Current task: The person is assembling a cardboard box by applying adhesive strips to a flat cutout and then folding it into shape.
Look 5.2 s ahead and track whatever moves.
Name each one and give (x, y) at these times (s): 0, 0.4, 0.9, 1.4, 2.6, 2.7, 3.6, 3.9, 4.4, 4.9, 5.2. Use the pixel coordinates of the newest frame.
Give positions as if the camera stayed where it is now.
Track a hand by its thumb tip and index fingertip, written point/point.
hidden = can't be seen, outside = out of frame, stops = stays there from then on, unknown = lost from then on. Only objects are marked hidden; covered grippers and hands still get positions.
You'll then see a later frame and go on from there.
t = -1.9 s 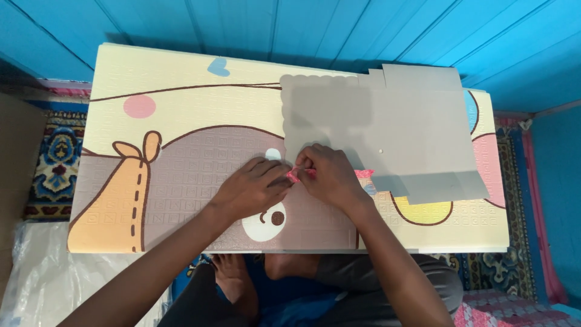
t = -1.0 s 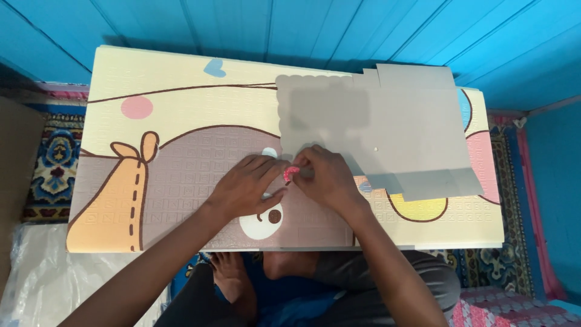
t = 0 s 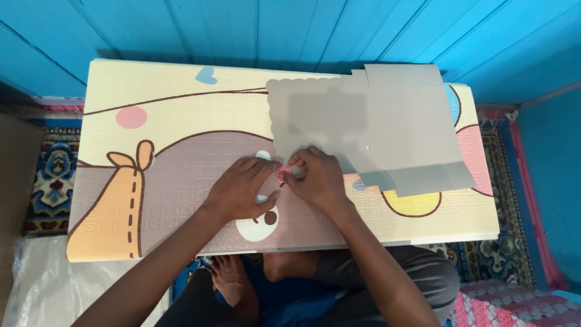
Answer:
flat die-cut cardboard box blank with pink patterned underside: (366, 132) (371, 132) (371, 134) (359, 139) (367, 136) (368, 137) (386, 166) (392, 175) (361, 165) (356, 161) (350, 138)
left hand: (274, 195)/(278, 166) (277, 195)/(281, 166) (275, 201)/(281, 172) (271, 210)/(274, 174) (274, 206)/(277, 181) (273, 202)/(277, 181) (278, 210)/(288, 176) (279, 214)/(285, 185) (286, 239)/(305, 196) (285, 240)/(302, 203) (285, 237)/(300, 205)
right hand: (286, 178)/(293, 167) (286, 193)/(290, 177) (284, 223)/(292, 193) (321, 235)/(333, 208) (293, 228)/(297, 199) (273, 235)/(276, 203) (322, 265)/(338, 221) (358, 255)/(370, 222) (419, 133)/(438, 119) (437, 105)/(446, 94) (418, 51)/(424, 38)

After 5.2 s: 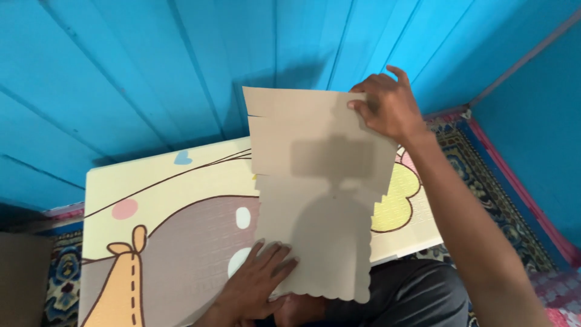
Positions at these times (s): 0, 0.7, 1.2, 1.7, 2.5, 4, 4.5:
flat die-cut cardboard box blank with pink patterned underside: (321, 189) (287, 185) (285, 192) (285, 185) (281, 181) stops
left hand: (288, 299)/(295, 262) (293, 303)/(288, 250) (296, 303)/(292, 249) (297, 287)/(290, 235) (300, 284)/(296, 274) (300, 264)/(299, 261) (297, 263)/(287, 261)
right hand: (355, 105)/(356, 94) (297, 91)/(300, 80) (304, 184)/(299, 164) (333, 282)/(330, 261) (332, 269)/(332, 257) (328, 249)/(329, 251) (314, 260)/(321, 255)

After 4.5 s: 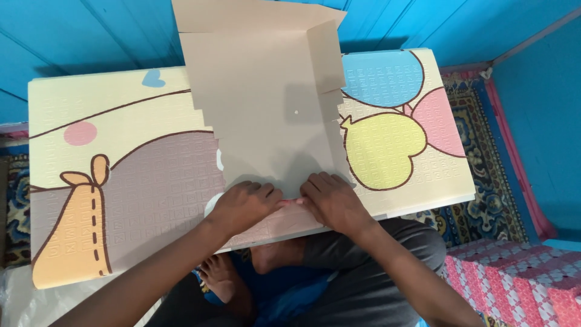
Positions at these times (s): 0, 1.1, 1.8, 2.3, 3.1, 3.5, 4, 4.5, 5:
flat die-cut cardboard box blank with pink patterned underside: (271, 112) (271, 108) (272, 114) (272, 113) (274, 116) (274, 124) (274, 122) (275, 124) (273, 118)
left hand: (281, 199)/(270, 196) (291, 196)/(290, 171) (293, 198)/(285, 158) (293, 203)/(286, 164) (285, 213)/(285, 191) (276, 239)/(282, 230) (278, 209)/(276, 205) (272, 225)/(272, 222) (267, 209)/(268, 202)
right hand: (299, 197)/(306, 193) (296, 196)/(296, 172) (295, 192)/(283, 166) (296, 197)/(285, 173) (304, 205)/(302, 188) (315, 227)/(314, 226) (309, 202)/(312, 195) (322, 210)/(325, 207) (325, 196)/(326, 184)

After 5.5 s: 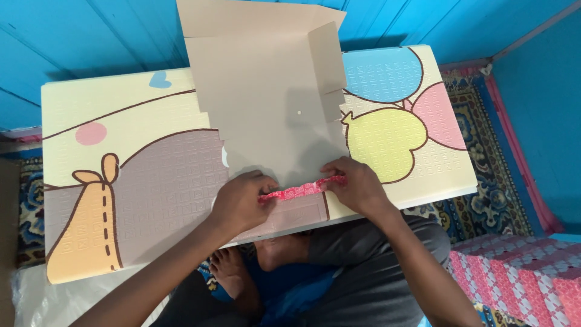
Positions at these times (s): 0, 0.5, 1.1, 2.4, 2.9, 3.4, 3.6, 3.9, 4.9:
flat die-cut cardboard box blank with pink patterned underside: (273, 112) (277, 112) (275, 111) (274, 113) (275, 117) (274, 116) (275, 116) (274, 118) (282, 125)
left hand: (272, 201)/(274, 191) (292, 193)/(286, 188) (270, 204)/(264, 199) (276, 206)/(275, 200) (273, 210)/(273, 208) (271, 206)/(271, 193) (277, 216)/(276, 214) (275, 216)/(275, 216) (282, 239)/(295, 223)
right hand: (328, 189)/(323, 177) (306, 188)/(306, 178) (325, 191)/(323, 184) (316, 198)/(316, 189) (318, 201)/(321, 200) (319, 194)/(322, 184) (323, 204)/(326, 201) (325, 205)/(327, 205) (313, 220)/(315, 211)

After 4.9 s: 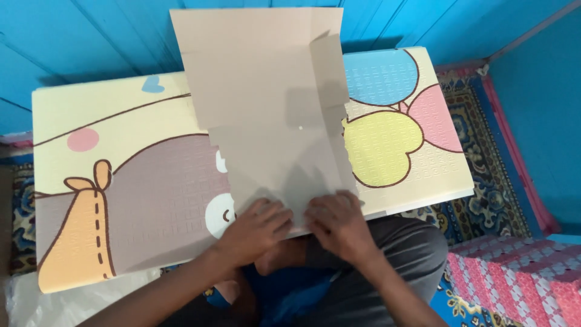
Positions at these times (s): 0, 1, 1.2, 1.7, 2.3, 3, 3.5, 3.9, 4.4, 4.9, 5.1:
flat die-cut cardboard box blank with pink patterned underside: (274, 127) (274, 166) (248, 164) (204, 170) (213, 156) (213, 161) (212, 161) (207, 162) (213, 162) (213, 160) (210, 157)
left hand: (276, 241)/(289, 226) (277, 225)/(274, 179) (268, 217)/(251, 173) (244, 210)/(214, 174) (300, 195)/(302, 144) (296, 175)/(302, 120) (295, 171)/(300, 118) (309, 181)/(306, 121) (333, 177)/(328, 135) (331, 171)/(325, 138) (329, 178)/(330, 161)
right hand: (306, 222)/(308, 213) (380, 224)/(369, 210) (358, 178)/(351, 179) (326, 156)/(321, 140) (325, 163)/(337, 130) (284, 157)/(299, 123) (285, 155)/(296, 121) (362, 134)/(341, 115) (340, 182)/(346, 159) (353, 189)/(341, 181) (345, 193)/(341, 179)

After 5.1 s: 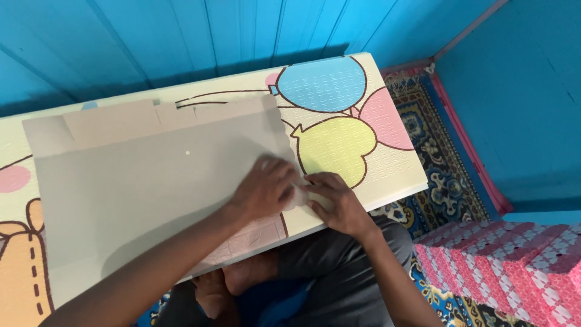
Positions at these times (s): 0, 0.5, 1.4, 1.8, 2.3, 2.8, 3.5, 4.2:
left hand: (294, 188)/(293, 171) (299, 203)/(297, 186) (283, 183)/(293, 171) (281, 185)/(292, 169) (281, 184)/(291, 165) stops
right hand: (309, 202)/(303, 189) (309, 194)/(303, 189) (302, 192)/(303, 187) (299, 187)/(299, 182) (301, 194)/(301, 187) (299, 185)/(299, 175) (300, 194)/(301, 188) (299, 194)/(301, 187)

